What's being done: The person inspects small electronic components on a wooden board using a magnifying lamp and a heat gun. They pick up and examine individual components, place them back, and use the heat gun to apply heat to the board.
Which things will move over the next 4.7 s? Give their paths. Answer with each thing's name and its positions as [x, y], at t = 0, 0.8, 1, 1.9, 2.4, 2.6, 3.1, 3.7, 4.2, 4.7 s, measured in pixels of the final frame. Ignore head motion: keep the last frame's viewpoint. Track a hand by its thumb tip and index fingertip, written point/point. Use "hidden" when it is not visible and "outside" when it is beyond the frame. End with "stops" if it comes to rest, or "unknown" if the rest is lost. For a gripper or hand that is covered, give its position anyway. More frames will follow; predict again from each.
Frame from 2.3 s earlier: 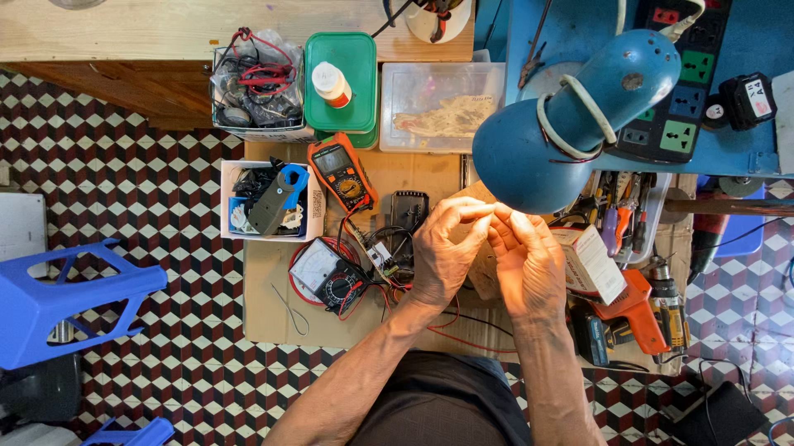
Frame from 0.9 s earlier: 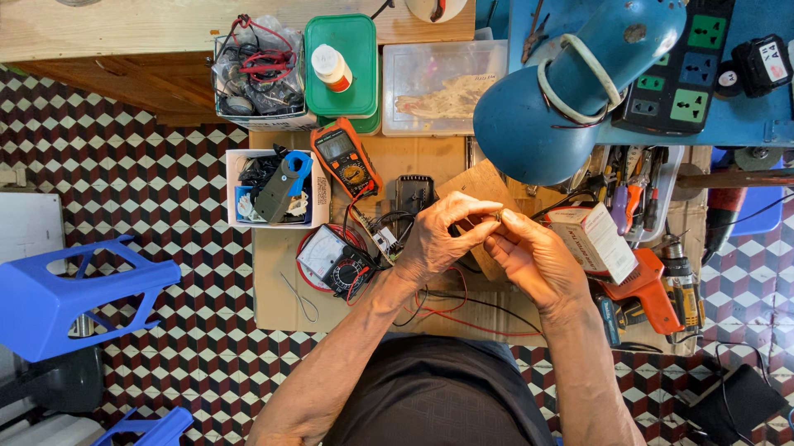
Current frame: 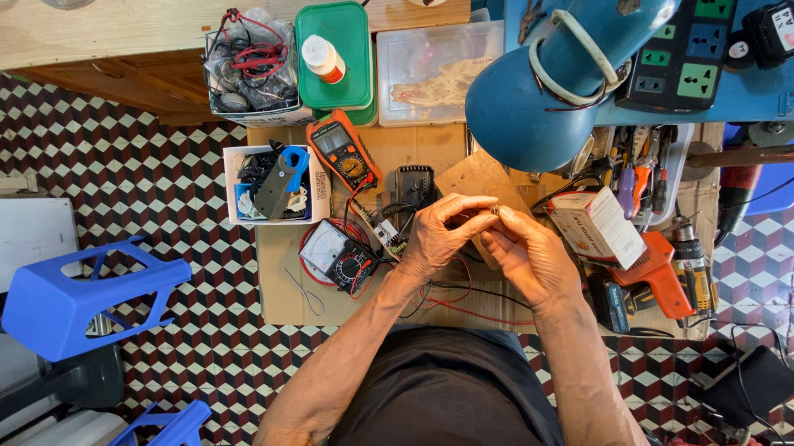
tiny dark electronic component: [495, 208] [495, 210] [494, 211] [496, 211] [497, 210] [498, 212] [499, 211] [499, 212] [498, 211] [440, 210]
left hand: [491, 220]/[492, 201] [490, 222]/[491, 204] [489, 222]/[490, 205] [491, 222]/[493, 204] [492, 223]/[494, 204] [493, 224]/[494, 203] [495, 225]/[496, 204] [496, 223]/[496, 204] [493, 220]/[495, 204] [438, 226]/[435, 209]
right hand: [512, 214]/[501, 209] [511, 212]/[497, 209] [510, 213]/[497, 210] [512, 214]/[500, 212] [512, 215]/[499, 212] [514, 212]/[502, 210] [514, 214]/[501, 211] [514, 214]/[504, 211] [514, 214]/[503, 209] [511, 174]/[507, 177]

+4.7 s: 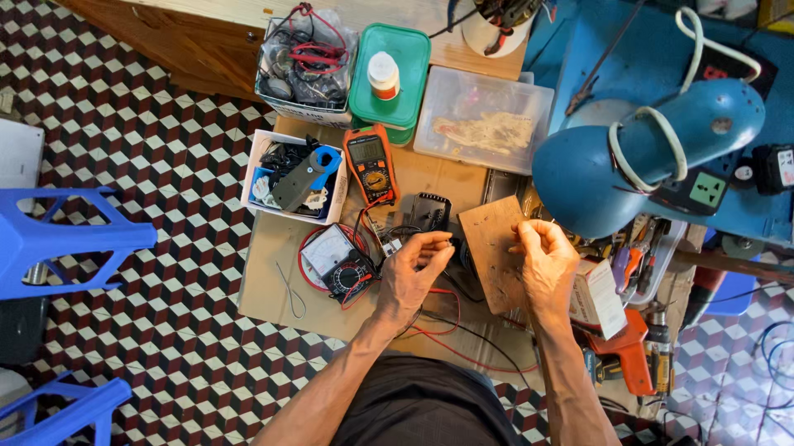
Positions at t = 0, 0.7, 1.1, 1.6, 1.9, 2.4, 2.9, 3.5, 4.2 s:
tiny dark electronic component: [452, 240] [454, 257] [486, 275] [471, 280] [463, 266] [479, 241] [474, 242] [476, 264] hidden
left hand: [446, 255]/[446, 239] [448, 266]/[450, 254] [478, 286]/[479, 270] [469, 289]/[464, 273] [459, 275]/[455, 259] [473, 253]/[472, 237] [469, 253]/[470, 236] [470, 273]/[471, 257] [497, 279]/[500, 267]
right hand: [525, 224]/[519, 226] [578, 259]/[572, 256] [713, 213]/[712, 215] [713, 189]/[715, 178] [646, 283]/[638, 277] [530, 323]/[529, 315] [521, 286]/[521, 276] [538, 294]/[539, 285] [521, 285]/[524, 279]

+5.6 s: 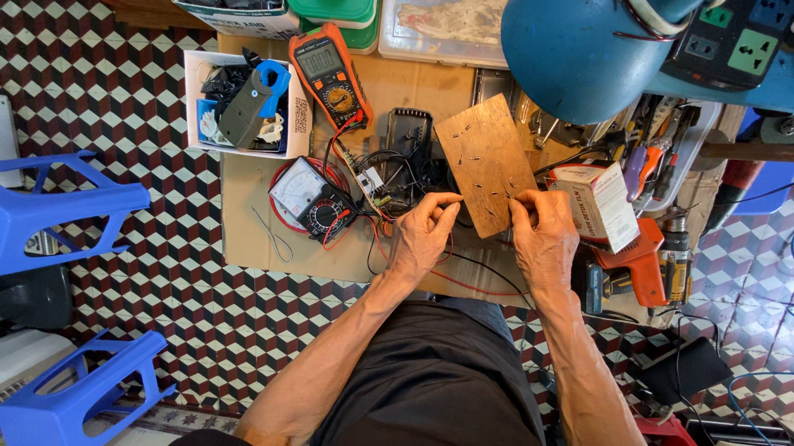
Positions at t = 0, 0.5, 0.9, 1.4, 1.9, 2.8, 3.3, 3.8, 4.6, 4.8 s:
black magnifying glass with clip stand: hidden hidden hidden hidden hidden hidden hidden hidden [612, 151] [616, 167]
tiny electronic component with wire leads: hidden hidden hidden [505, 205] [506, 202] [441, 175] [446, 172] [460, 170] [479, 153] [478, 150]
left hand: [455, 211]/[456, 200] [501, 210]/[497, 198] [507, 206]/[500, 199] [503, 210]/[499, 199] [493, 205]/[499, 199] [432, 182]/[438, 178] [436, 178]/[442, 176] [452, 175]/[455, 174] [469, 163]/[472, 157] [466, 159]/[473, 157]
right hand: [514, 204]/[521, 200] [516, 210]/[522, 204] [526, 220]/[531, 217] [517, 206]/[506, 205] [518, 202]/[508, 204] [478, 140]/[474, 121] [491, 145]/[496, 140] [556, 173]/[550, 175] [587, 152]/[602, 138] [589, 162]/[605, 152]

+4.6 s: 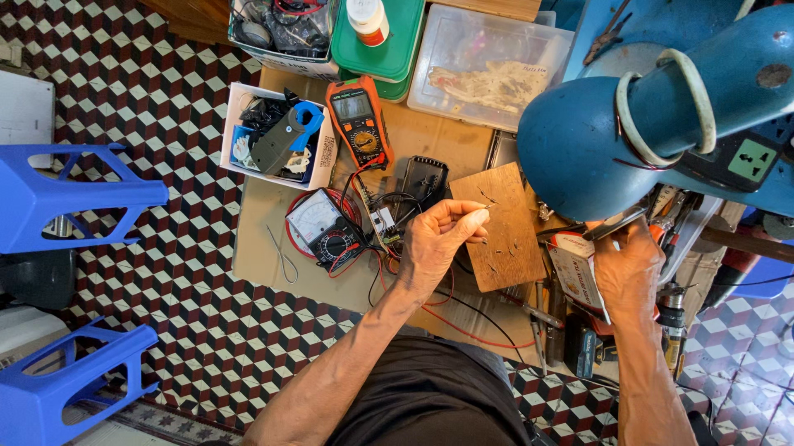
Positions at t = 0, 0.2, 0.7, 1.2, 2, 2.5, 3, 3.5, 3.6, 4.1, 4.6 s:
black magnifying glass with clip stand: [615, 223] [618, 240] [578, 250] [590, 274] [519, 235] [521, 227] stops
left hand: [478, 218]/[482, 211] [476, 213]/[482, 210] [482, 217]/[482, 214] [488, 218]/[489, 215] [499, 228]/[502, 221] [502, 228]/[502, 226] [504, 231]/[507, 228] [505, 231]/[514, 226] [503, 232]/[512, 227] [507, 239]/[510, 221] [507, 236]/[507, 221]
right hand: [592, 219]/[607, 208] [592, 230]/[609, 223] [604, 250]/[602, 223] [620, 279]/[622, 251] [496, 273]/[517, 290] [497, 263]/[517, 278] [496, 263]/[516, 259] [497, 263]/[517, 266] [497, 263]/[518, 265] [498, 266]/[520, 274] [498, 265]/[521, 276]

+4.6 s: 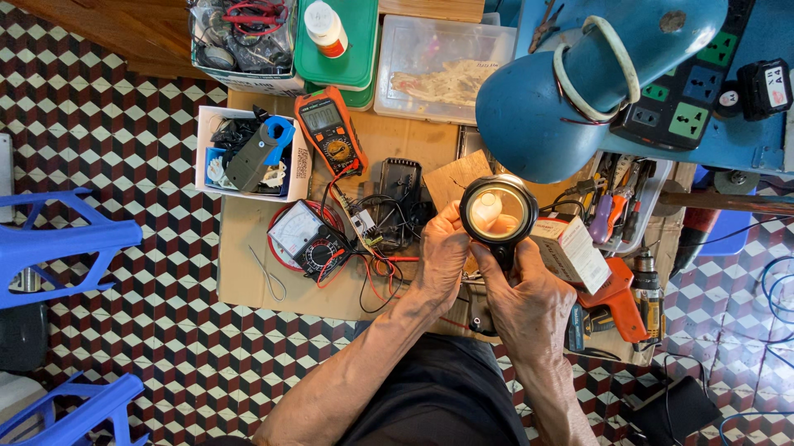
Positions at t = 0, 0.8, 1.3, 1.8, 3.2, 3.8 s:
black magnifying glass with clip stand: [498, 211] [495, 208] [495, 206] [493, 206] [620, 261] [607, 253]
left hand: [484, 222]/[483, 208] [480, 220]/[501, 215] [484, 222]/[503, 215] [482, 221]/[504, 217] [522, 267]/[528, 272] [522, 274]/[522, 262]
right hand: [480, 250]/[503, 258] [478, 249]/[501, 250] [478, 245]/[499, 249] [477, 246]/[501, 248] [554, 272]/[554, 267] [547, 271]/[546, 266]

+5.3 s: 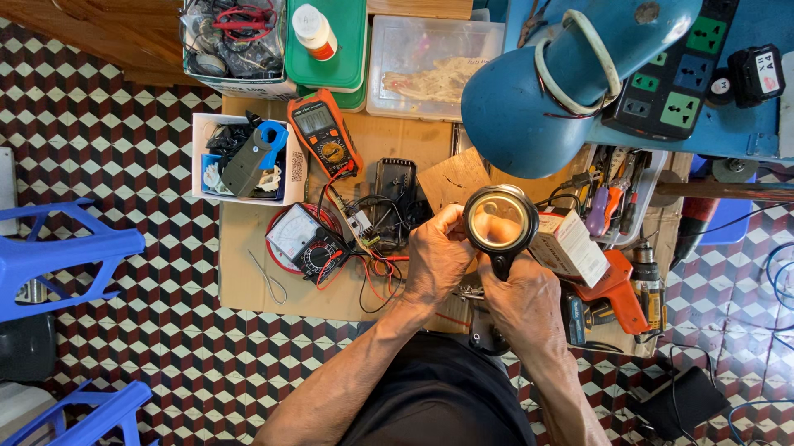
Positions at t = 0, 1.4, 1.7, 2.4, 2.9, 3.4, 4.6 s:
black magnifying glass with clip stand: [500, 219] [502, 220] [502, 219] [499, 220] [499, 221] [498, 223] [588, 271]
left hand: [486, 230]/[483, 220] [488, 227]/[483, 217] [484, 226]/[483, 217] [487, 227]/[478, 219] [493, 234]/[471, 223] [482, 231]/[465, 215] [436, 199]/[431, 199]
right hand: [483, 260]/[499, 281] [485, 259]/[503, 274] [483, 258]/[501, 271] [481, 261]/[499, 274] [483, 263]/[498, 278] [480, 263]/[494, 284] [548, 293]/[556, 288]

